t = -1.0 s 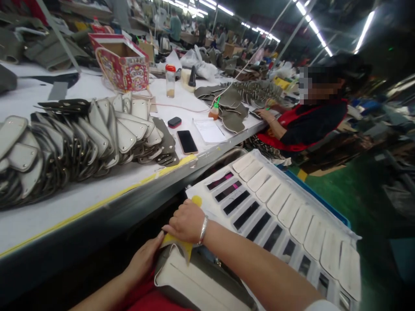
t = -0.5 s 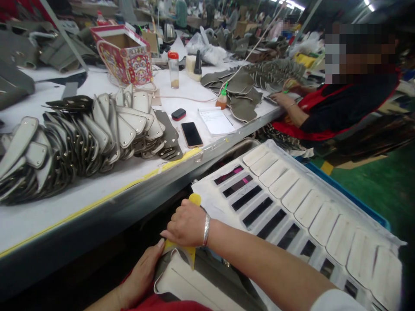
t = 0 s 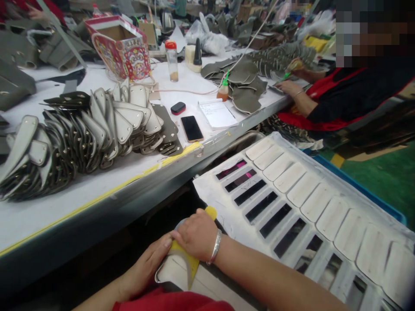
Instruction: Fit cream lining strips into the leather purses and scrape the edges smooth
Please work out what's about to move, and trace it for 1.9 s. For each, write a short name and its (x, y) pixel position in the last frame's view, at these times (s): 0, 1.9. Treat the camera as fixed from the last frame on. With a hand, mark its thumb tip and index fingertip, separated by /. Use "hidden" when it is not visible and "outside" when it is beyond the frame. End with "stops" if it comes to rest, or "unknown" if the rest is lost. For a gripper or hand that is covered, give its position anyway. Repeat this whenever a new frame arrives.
olive-gray leather purse with cream lining: (204, 285) (208, 304)
yellow plastic scraper: (193, 244) (132, 305)
left hand: (170, 243)/(179, 238) (172, 233)/(184, 243)
right hand: (170, 233)/(182, 234) (143, 295)/(134, 297)

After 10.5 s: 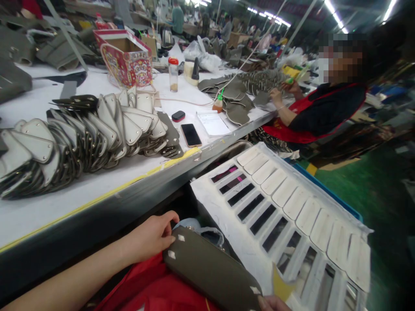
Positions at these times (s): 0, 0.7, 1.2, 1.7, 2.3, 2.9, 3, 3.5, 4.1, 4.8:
olive-gray leather purse with cream lining: (213, 270) (204, 275) (210, 285) (215, 273) (206, 274) (215, 277) (212, 273) (204, 267) (202, 265) (207, 274)

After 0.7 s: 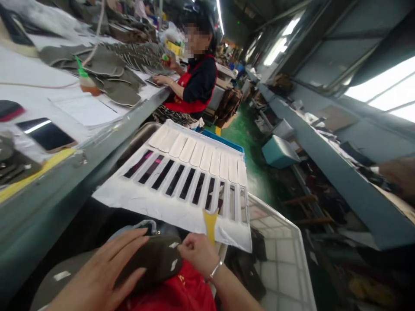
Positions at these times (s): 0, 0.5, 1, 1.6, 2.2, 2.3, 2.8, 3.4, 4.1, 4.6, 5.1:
olive-gray leather purse with cream lining: (110, 275) (114, 278) (120, 262) (112, 271) (114, 269) (111, 267) (96, 271) (91, 272) (106, 273) (105, 272) (101, 272)
right hand: (179, 247)/(182, 253) (180, 249)/(184, 255) (182, 248)/(184, 253) (182, 246)/(187, 244) outside/(69, 253) outside/(72, 253) outside/(64, 257) outside/(37, 293) outside/(70, 255) outside/(55, 261) (47, 290)/(59, 264)

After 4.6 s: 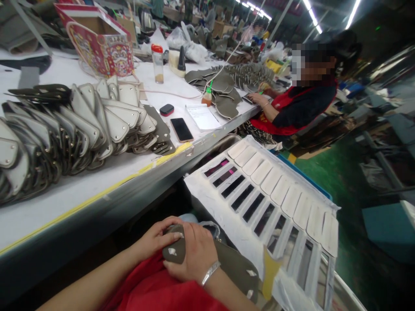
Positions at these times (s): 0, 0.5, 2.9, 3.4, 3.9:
olive-gray leather purse with cream lining: (211, 263) (211, 262) (211, 273) (222, 281) (232, 281)
left hand: (179, 234)/(185, 227) (180, 233)/(185, 230) (262, 281)/(244, 263) outside/(284, 283) (241, 300)/(277, 266)
right hand: (167, 261)/(179, 227) (179, 247)/(182, 231) unknown

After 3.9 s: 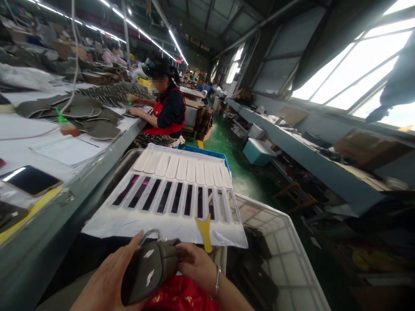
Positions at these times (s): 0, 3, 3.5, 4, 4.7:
olive-gray leather purse with cream lining: (120, 281) outside outside (124, 282) outside
right hand: (175, 271)/(172, 251) outside unknown

